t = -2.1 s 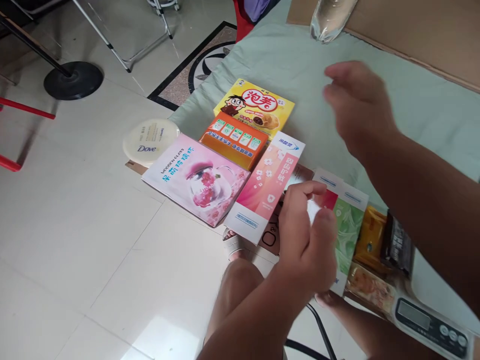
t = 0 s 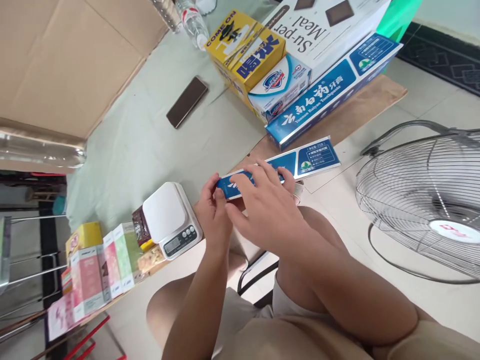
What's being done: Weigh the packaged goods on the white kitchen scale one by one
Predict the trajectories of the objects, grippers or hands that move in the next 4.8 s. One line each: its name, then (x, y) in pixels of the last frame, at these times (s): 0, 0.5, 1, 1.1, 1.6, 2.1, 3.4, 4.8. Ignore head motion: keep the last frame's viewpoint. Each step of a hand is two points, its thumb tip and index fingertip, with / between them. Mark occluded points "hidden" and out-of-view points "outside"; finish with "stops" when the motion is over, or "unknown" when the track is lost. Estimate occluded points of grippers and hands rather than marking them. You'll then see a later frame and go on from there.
blue toothpaste box: (279, 170) (278, 184) (184, 206) (186, 194) (194, 192) (176, 204) (116, 258) (94, 277)
blue toothpaste box: (334, 90) (334, 90) (334, 90) (334, 90) (334, 90) (334, 90) hidden (323, 100)
left hand: (220, 186)/(219, 176) (232, 234)/(218, 212) (159, 298)/(141, 295) (162, 274)/(141, 275) (176, 257)/(143, 258) (134, 287)/(110, 276) (105, 339)/(114, 340) (268, 129)/(251, 137)
right hand: (233, 196)/(229, 187) (236, 221)/(218, 215) (171, 254)/(150, 227) (164, 246)/(151, 220) (165, 230)/(162, 204) (161, 243)/(135, 212) (85, 249)/(106, 236) (307, 125)/(305, 118)

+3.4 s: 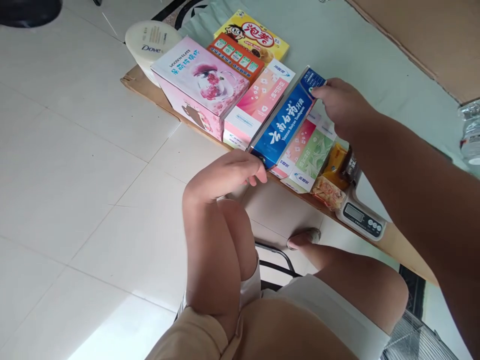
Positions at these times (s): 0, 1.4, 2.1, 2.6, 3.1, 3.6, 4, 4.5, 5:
blue toothpaste box: (287, 118) (288, 105) stops
blue toothpaste box: hidden (452, 258) (390, 236) (395, 186) (378, 187) (443, 185) (338, 139) (310, 136) (309, 125)
left hand: (255, 172)/(262, 187) outside/(473, 241) (442, 259)/(432, 236) (418, 229)/(440, 200) (402, 231)/(404, 193) (420, 236)/(464, 192) (312, 135)/(308, 93) (257, 141)/(278, 123) (277, 138)/(296, 133)
right hand: (318, 82)/(310, 95) outside outside (449, 218)/outside unknown

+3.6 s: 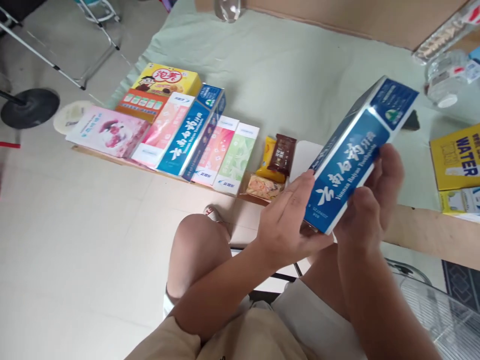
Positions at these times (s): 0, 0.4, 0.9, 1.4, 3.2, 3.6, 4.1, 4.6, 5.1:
blue toothpaste box: (359, 155) (239, 143) (220, 148) (214, 139) stops
white and blue soap box: (471, 201) (471, 201) (471, 201) (471, 201) outside (337, 168) (329, 172) (353, 166) (264, 102)
left hand: (328, 220)/(320, 171) (92, 183)/(102, 146) (168, 170)/(175, 151) (128, 177)/(131, 171) outside (334, 180)/(348, 165) (317, 174)/(323, 178) (304, 172)/(305, 177) (287, 156)/(286, 162)
right hand: (350, 186)/(372, 143) (230, 148)/(241, 121) (211, 157)/(216, 139) (240, 167)/(239, 155) outside/(455, 171) (355, 174)/(352, 166) (323, 184)/(334, 160) (339, 178)/(356, 162) (261, 118)/(265, 101)

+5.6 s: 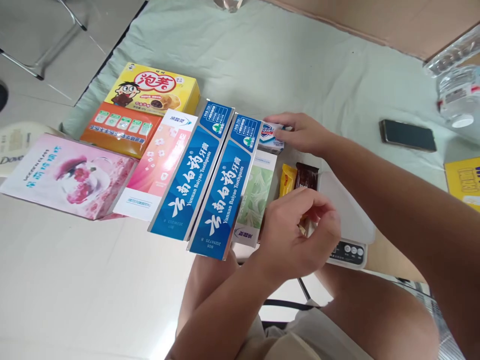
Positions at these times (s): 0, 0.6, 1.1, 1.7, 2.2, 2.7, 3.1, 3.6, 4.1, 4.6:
yellow and white soap box: (467, 225) (467, 225) (467, 225) (462, 219) (417, 208) (348, 196) (350, 203) (408, 185) (274, 110) (268, 112)
left hand: (338, 214)/(333, 227) (344, 216)/(342, 229) (457, 257)/(460, 269) (468, 242)/(474, 235) (439, 234)/(444, 209) (354, 220)/(351, 179) (356, 220)/(349, 182) (366, 222)/(365, 194) (335, 232)/(338, 204) (365, 220)/(381, 215)
right hand: (273, 136)/(260, 126) (473, 184)/(446, 206) outside outside outside (422, 217)/(421, 214) (363, 218)/(367, 187) (393, 195)/(423, 168) (274, 120)/(275, 101) (312, 108)/(312, 96)

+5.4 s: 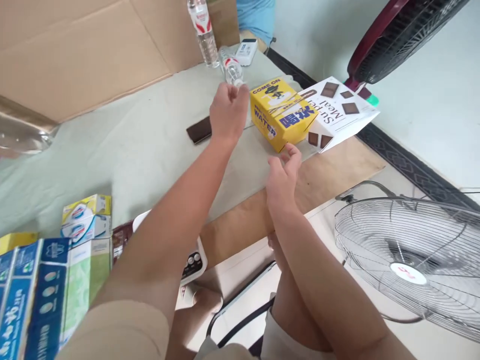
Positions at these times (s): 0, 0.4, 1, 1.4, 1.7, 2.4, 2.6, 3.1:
yellow COME ON WATER box: (282, 113) (272, 123) (136, 217) (188, 214) (191, 219) (115, 264) (69, 243) (86, 199)
left hand: (238, 85)/(238, 99) (231, 77)/(241, 107) outside/(76, 243) (17, 327)/(74, 271) (36, 322)/(87, 279) outside/(97, 270) outside/(71, 287) (76, 326)/(102, 321)
right hand: (270, 158)/(282, 145) (278, 149)/(292, 129) (198, 231)/(182, 198) (186, 216)/(187, 202) (178, 209)/(174, 199) (134, 253)/(134, 231) (58, 234)/(47, 216) (95, 159)/(99, 165)

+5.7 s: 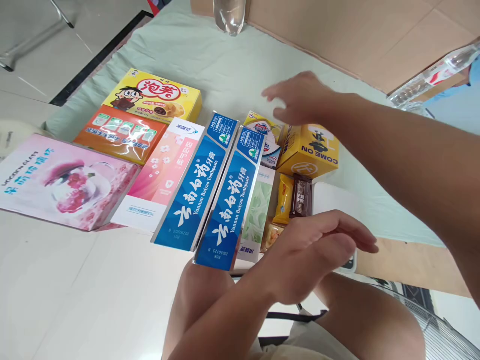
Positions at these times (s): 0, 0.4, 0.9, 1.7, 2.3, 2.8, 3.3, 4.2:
yellow COME ON WATER box: (310, 149) (310, 139) (307, 130) stops
white Super Meal box: (469, 221) (469, 221) (469, 221) (469, 221) (475, 217) (439, 211) (445, 231) (343, 199)
left hand: (367, 239)/(371, 247) (351, 221)/(362, 240) (354, 221)/(359, 239) outside/(459, 276) (477, 200)/(471, 194) (435, 209)/(441, 196) (473, 244)/(446, 228) (348, 233)/(343, 203)
right hand: (281, 97)/(277, 84) (334, 128)/(330, 116) (405, 139)/(385, 138) outside outside unknown

